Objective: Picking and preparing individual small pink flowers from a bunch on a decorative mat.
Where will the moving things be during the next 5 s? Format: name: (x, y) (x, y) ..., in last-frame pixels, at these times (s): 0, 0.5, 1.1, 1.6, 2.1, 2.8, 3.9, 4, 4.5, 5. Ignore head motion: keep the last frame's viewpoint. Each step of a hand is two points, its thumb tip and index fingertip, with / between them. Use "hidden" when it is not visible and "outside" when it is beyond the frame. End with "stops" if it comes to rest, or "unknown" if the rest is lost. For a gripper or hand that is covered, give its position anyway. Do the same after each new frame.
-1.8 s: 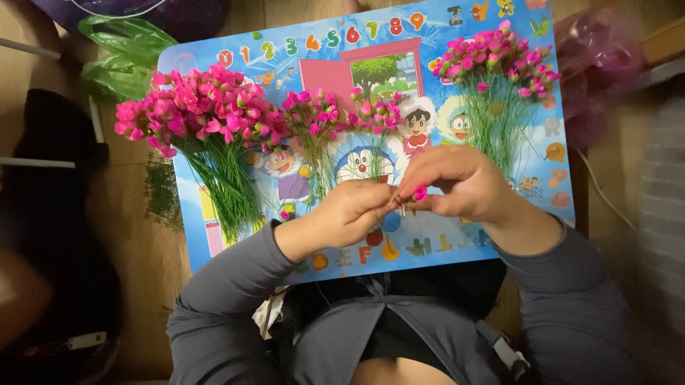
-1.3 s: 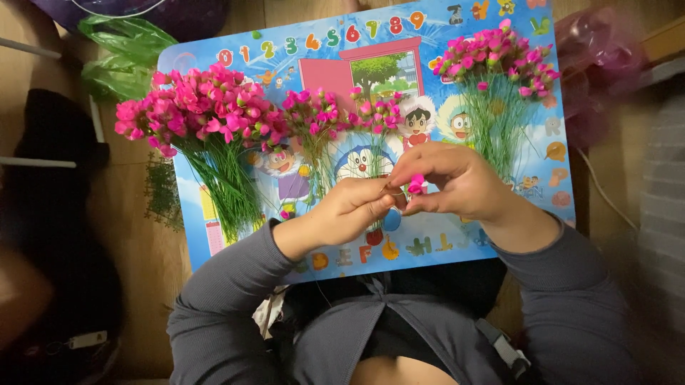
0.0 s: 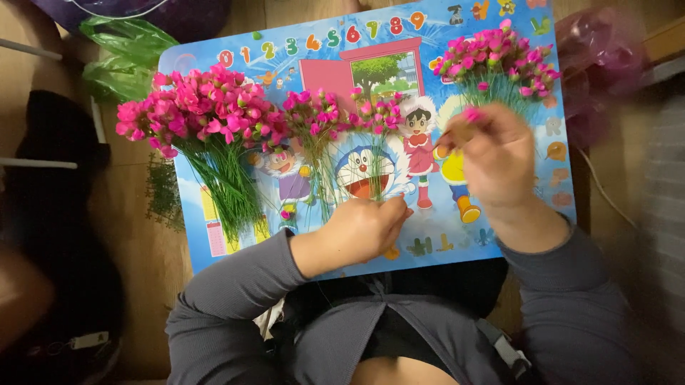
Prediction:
small pink flower with thin green stem: (470, 117) (501, 137) (530, 129) (553, 30) (514, 45) hidden hidden hidden hidden hidden
small pink flower with thin green stem: hidden hidden hidden hidden hidden (391, 130) (393, 134) (393, 136) (383, 156) (400, 179)
left hand: (400, 215)/(395, 215) (414, 224)/(407, 240) (413, 237)/(407, 251) (400, 201)/(386, 205) (363, 169)/(356, 169) (377, 165)/(362, 146) (389, 159)/(377, 136) (393, 158)/(382, 139) (386, 160)/(388, 174) (393, 176)/(395, 194)
right hand: (459, 134)/(461, 127) (474, 153)/(494, 152) (506, 134)/(516, 143) (551, 51)/(552, 47) (520, 48)/(522, 47) (392, 130)/(395, 126) (401, 136)/(400, 126) (400, 139)/(398, 131) (395, 170)/(383, 148) (398, 188)/(393, 170)

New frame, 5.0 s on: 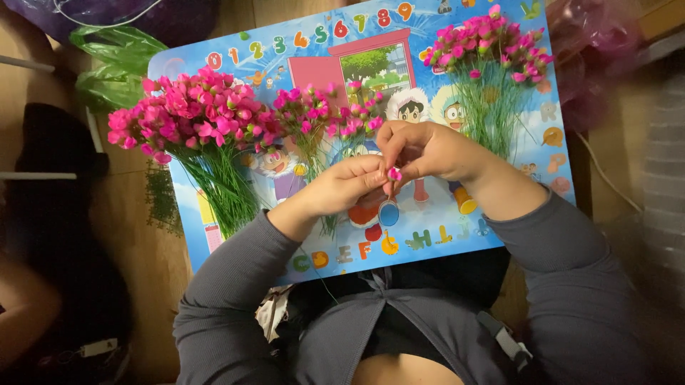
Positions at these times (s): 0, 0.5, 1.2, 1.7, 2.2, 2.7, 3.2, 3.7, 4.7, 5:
small pink flower with thin green stem: (394, 174) (405, 180) (411, 199) (414, 182) (394, 174) (394, 175) (393, 182) (396, 186) (393, 175) (397, 177)
left hand: (387, 171)/(390, 189) (389, 176)/(393, 192) (393, 199)/(395, 214) (388, 181)/(399, 194) (391, 181)/(387, 173) (388, 179)/(390, 174) (394, 188)/(393, 179) (392, 192)/(391, 189) (386, 185)/(384, 179) (380, 187)/(388, 180)
right hand: (393, 183)/(386, 165) (397, 194)/(392, 181) (408, 212)/(399, 199) (409, 197)/(402, 184) (393, 171)/(393, 166) (391, 166)/(414, 189) (393, 178)/(415, 190) (397, 185)/(408, 190) (395, 168)/(420, 189) (397, 167)/(423, 188)

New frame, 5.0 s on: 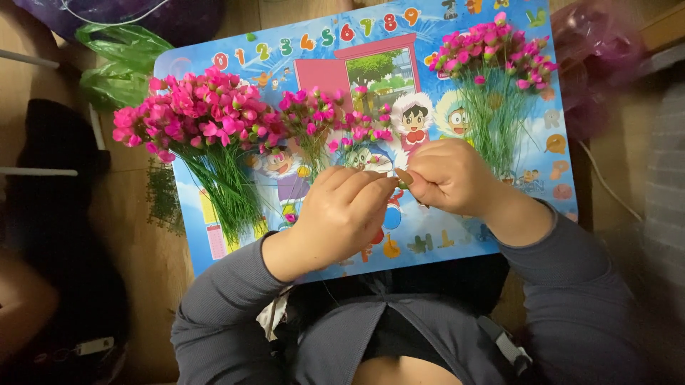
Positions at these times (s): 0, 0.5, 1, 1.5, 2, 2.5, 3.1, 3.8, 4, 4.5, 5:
right hand: (402, 172)/(427, 193) (396, 171)/(416, 206) (408, 180)/(406, 194) (401, 178)/(406, 182) (405, 183)/(409, 181) (408, 188)/(412, 184) (411, 181)/(403, 184) (403, 180)/(408, 201) (405, 180)/(409, 200) (419, 172)/(398, 185) (407, 170)/(404, 200)

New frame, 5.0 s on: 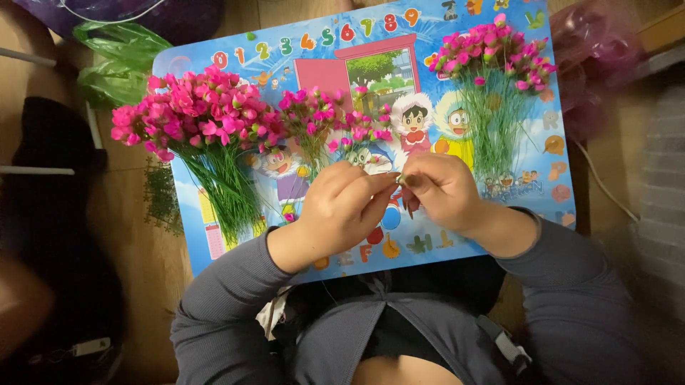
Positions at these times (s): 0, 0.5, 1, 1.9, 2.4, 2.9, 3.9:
right hand: (408, 170)/(405, 200) (405, 183)/(412, 205) (417, 172)/(409, 201) (408, 164)/(406, 202) (409, 162)/(405, 200) (402, 169)/(402, 195) (407, 169)/(412, 204)

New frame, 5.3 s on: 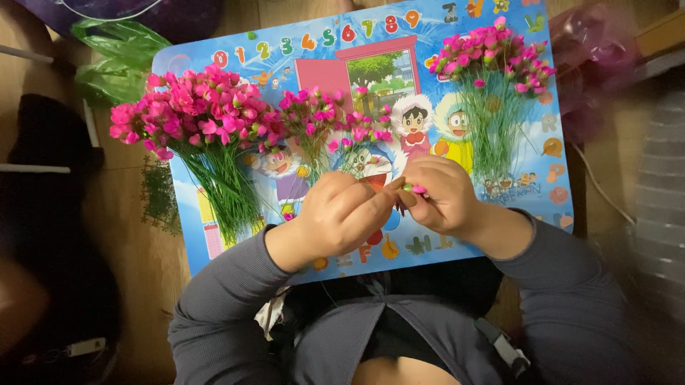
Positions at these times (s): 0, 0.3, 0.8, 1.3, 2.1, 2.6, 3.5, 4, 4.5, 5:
small pink flower with thin green stem: (414, 189) (414, 193) (415, 194) (417, 187) (424, 193) (410, 211) (458, 161) (444, 180) (445, 165) (449, 168)
left hand: (384, 196)/(393, 189) (387, 192)/(397, 186) (387, 192)/(397, 187) (389, 194)/(396, 188) (374, 201)/(385, 196) (371, 214)/(387, 211) (390, 192)/(403, 191) (392, 206)/(398, 223) (391, 191)/(401, 202) (388, 192)/(400, 206)
right hand: (402, 194)/(401, 198) (406, 201)/(409, 203) (415, 205)/(405, 186) (405, 191)/(401, 197) (404, 195)/(403, 180) (410, 213)/(411, 202) (409, 178)/(415, 173) (421, 201)/(416, 192) (437, 177)/(414, 165) (438, 193)/(420, 173)

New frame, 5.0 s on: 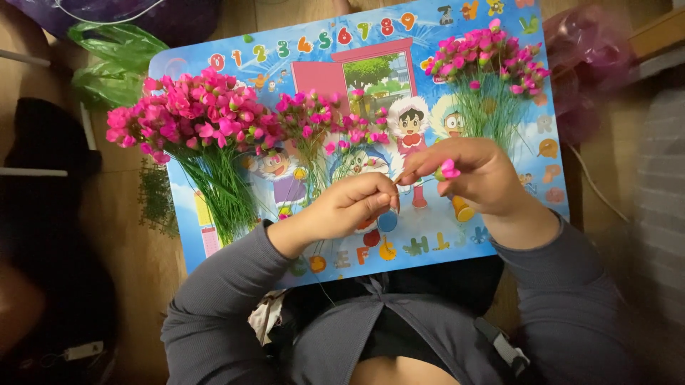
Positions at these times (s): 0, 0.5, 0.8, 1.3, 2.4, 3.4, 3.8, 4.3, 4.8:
small pink flower with thin green stem: (447, 169) (447, 166) (456, 157) (458, 161) (437, 145) (425, 127) (443, 173) (451, 188) (449, 156)
left hand: (387, 193)/(399, 206) (373, 183)/(387, 182) (381, 186)/(394, 188) (384, 185)/(399, 192) (367, 181)/(375, 171) (360, 171)/(369, 160) (362, 175)/(379, 175) (362, 178)/(379, 181) (360, 173)/(374, 170)
right hand: (436, 193)/(418, 174) (435, 179)/(432, 169) (437, 179)/(439, 164) (447, 185)/(452, 163) (435, 154)/(442, 153) (433, 129)/(431, 126) (435, 193)/(424, 174) (440, 202)/(440, 182) (449, 161)/(442, 150)

